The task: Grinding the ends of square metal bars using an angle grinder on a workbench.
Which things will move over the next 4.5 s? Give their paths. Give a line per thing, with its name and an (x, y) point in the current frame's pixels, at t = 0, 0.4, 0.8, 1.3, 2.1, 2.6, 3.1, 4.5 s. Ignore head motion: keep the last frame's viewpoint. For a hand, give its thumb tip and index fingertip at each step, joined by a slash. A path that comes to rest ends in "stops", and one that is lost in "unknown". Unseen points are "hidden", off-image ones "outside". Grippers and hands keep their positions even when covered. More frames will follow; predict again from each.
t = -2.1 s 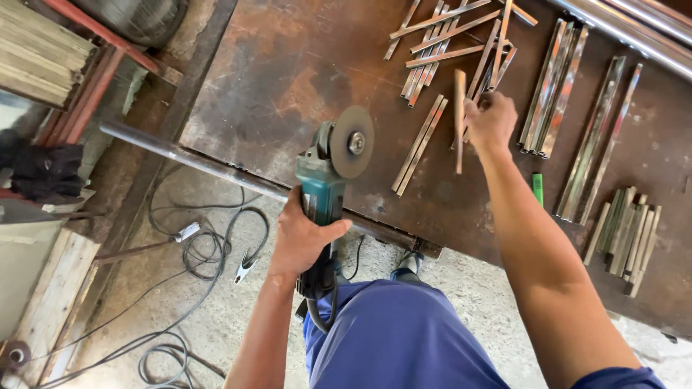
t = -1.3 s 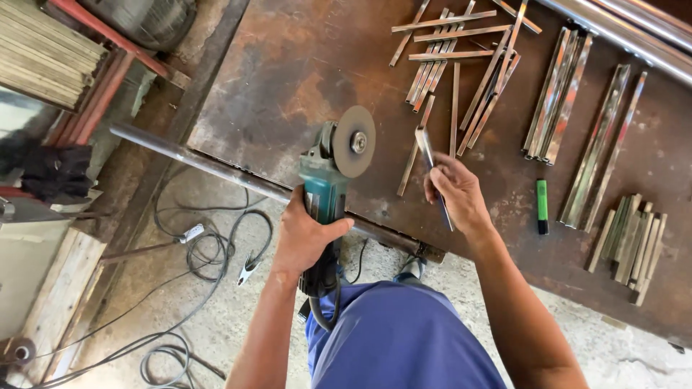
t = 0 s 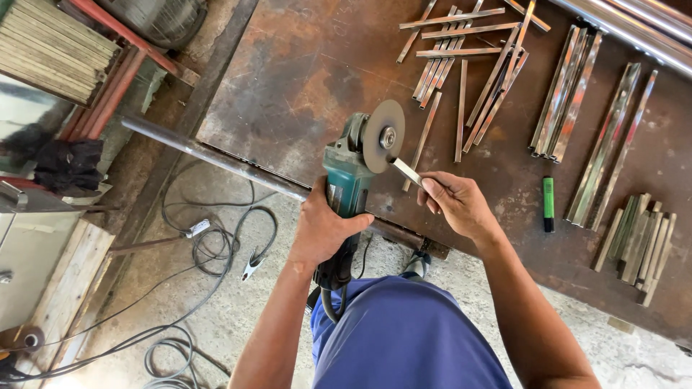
teal angle grinder: (346, 190) (346, 190) (347, 190) (343, 188) (340, 189) (343, 190) (343, 192) (327, 190)
square steel bar: (426, 187) (434, 198) (434, 204) (459, 204) (427, 189) (422, 191) (427, 204) (483, 68)
left hand: (371, 218)/(338, 183) (371, 218)/(337, 182) (370, 217)/(338, 181) (368, 216)/(333, 180) (367, 216)/(329, 178) (369, 218)/(333, 180) (369, 219)/(335, 182) (355, 213)/(317, 181)
right hand: (426, 183)/(413, 180) (415, 191)/(415, 195) (415, 186)/(424, 212) (452, 194)/(437, 179) (426, 195)/(421, 178) (415, 190)/(411, 181) (420, 189)/(412, 187) (420, 155)/(431, 152)

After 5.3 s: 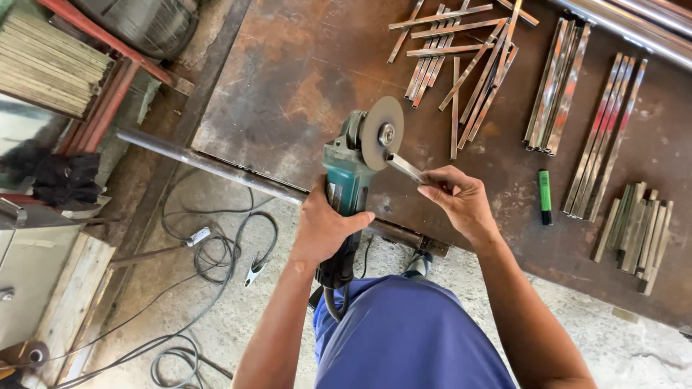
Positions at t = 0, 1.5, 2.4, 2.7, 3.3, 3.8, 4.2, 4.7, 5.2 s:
teal angle grinder: (347, 188) (335, 190) (332, 190) (334, 193) (333, 193) (333, 192) (329, 192) (332, 187) (355, 196)
square steel bar: (424, 179) (446, 181) (421, 184) (416, 183) (422, 201) (415, 193) (453, 141) hidden hidden
left hand: (373, 217)/(340, 181) (364, 217)/(328, 182) (359, 217)/(326, 184) (362, 218)/(327, 183) (362, 218)/(326, 183) (363, 217)/(327, 182) (357, 223)/(315, 186) (345, 215)/(318, 190) (364, 225)/(337, 197)
right hand: (416, 191)/(420, 178) (434, 194)/(434, 187) (419, 194)/(416, 186) (412, 194)/(412, 185) (417, 196)/(410, 198) (411, 194)/(407, 199) (463, 140)/(459, 143) (625, 229)/(651, 240) (593, 214)/(665, 218)

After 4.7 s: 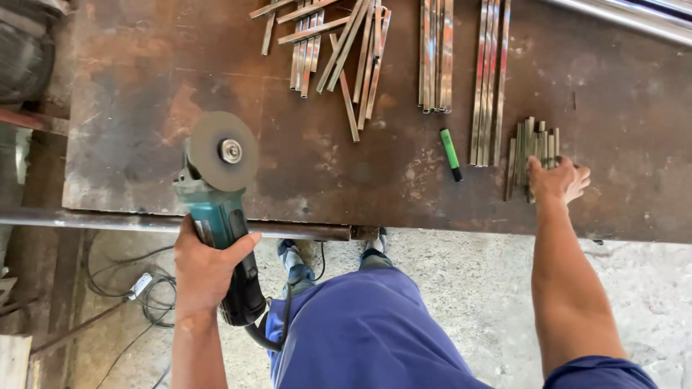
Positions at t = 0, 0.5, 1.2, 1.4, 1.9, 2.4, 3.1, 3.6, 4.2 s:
teal angle grinder: (220, 216) (245, 217) (278, 173) (253, 164) (189, 172) (183, 167) (176, 160) stops
bunch of medium-length steel bars: (335, 41) (335, 41) (335, 41) (335, 41) (335, 41) (335, 41) (346, 51) (329, 55) (300, 42)
left hand: (251, 237)/(217, 218) (275, 240)/(240, 219) (306, 190)/(274, 173) (287, 178)/(266, 170) (218, 182)/(184, 184) (211, 176)/(167, 175) (362, 69)/(356, 62) (333, 76)/(318, 45) (280, 59)/(260, 58)
right hand: (533, 160)/(556, 164) (502, 155)/(560, 141) (284, 241)/(291, 199) (248, 230)/(281, 185) (332, 125)/(338, 121) (386, 53)/(392, 55) (375, 95)/(398, 89) (374, 94)/(395, 97) (343, 38)/(357, 22)

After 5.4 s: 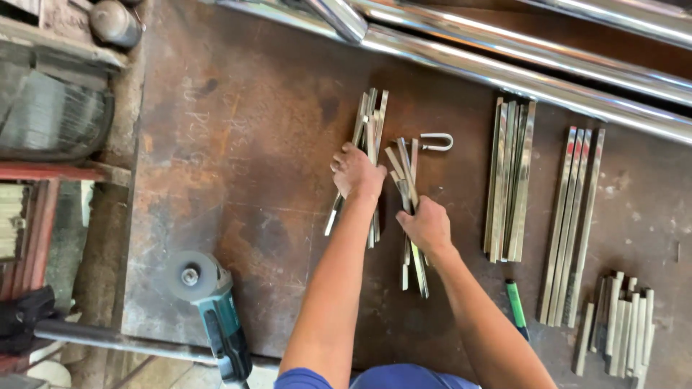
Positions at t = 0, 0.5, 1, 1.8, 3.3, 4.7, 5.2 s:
bunch of medium-length steel bars: (384, 184) (381, 180) (390, 160) (361, 147) (341, 101) stops
bunch of short steel bars: (621, 326) (621, 326) (621, 326) (621, 326) (621, 326) (600, 294) (617, 303)
left hand: (380, 169)/(348, 151) (388, 171)/(351, 166) (421, 191)/(373, 153) (379, 121)/(370, 121) (453, 227)/(442, 217) (616, 311)/(594, 295) (608, 299)/(573, 285)
right hand: (401, 216)/(417, 216) (384, 169)/(385, 176) (388, 193)/(393, 159) (347, 171)/(351, 151) (638, 323)/(649, 325) (595, 296)/(599, 307) (606, 296)/(607, 309)

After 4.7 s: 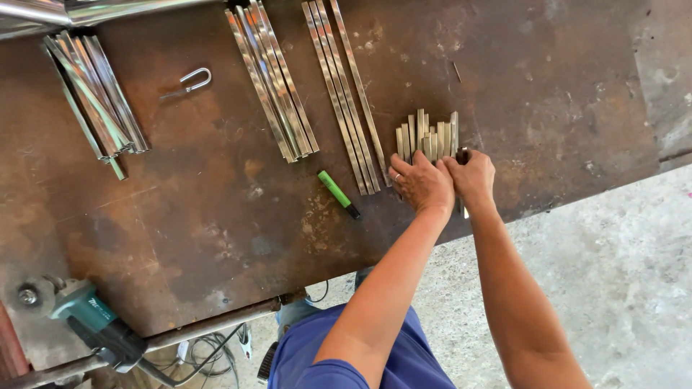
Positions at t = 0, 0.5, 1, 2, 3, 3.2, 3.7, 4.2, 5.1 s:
teal angle grinder: (86, 313) (86, 313) (86, 313) (86, 313) (110, 305) (94, 346) (66, 372) (110, 359) (167, 370)
bunch of short steel bars: (429, 153) (445, 154) (444, 153) (281, 229) (210, 268) stops
short square steel bar: hidden hidden hidden hidden (206, 276) (206, 276) (206, 276) (206, 276) (166, 344)
left hand: (441, 161)/(421, 157) (439, 155)/(413, 159) (436, 154)/(425, 161) (284, 213)/(290, 222) (129, 299)/(111, 316) (137, 319)/(125, 324) (110, 365)/(103, 353) (137, 359)/(118, 360) (185, 382)/(169, 369)
right hand: (442, 159)/(457, 167) (439, 153)/(454, 164) (447, 148)/(462, 161) (271, 218)/(291, 220) (228, 293)/(234, 279) outside/(129, 363) outside (220, 266)/(228, 257) (186, 328)/(183, 313)

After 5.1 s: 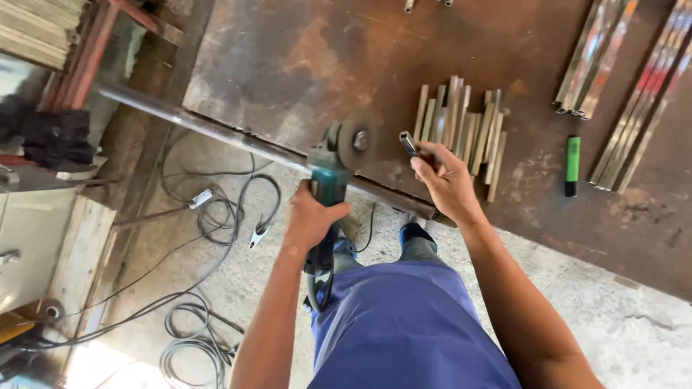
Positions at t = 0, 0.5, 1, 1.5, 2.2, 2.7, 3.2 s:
teal angle grinder: (330, 188) (334, 188) (336, 186) (334, 188) (333, 189) (315, 184) (310, 186)
short square steel bar: (417, 158) (413, 165) (413, 161) (410, 166) (407, 170) (440, 135) (399, 169)
left hand: (353, 206)/(323, 190) (363, 206)/(326, 180) (365, 203)/(324, 176) (365, 206)/(324, 178) (365, 208)/(327, 180) (350, 200)/(313, 182) (340, 198)/(306, 184)
right hand: (415, 162)/(414, 150) (402, 168)/(405, 157) (407, 161)/(402, 155) (402, 169)/(395, 172) (408, 158)/(405, 184) (461, 153)/(438, 139) (416, 191)/(408, 175)

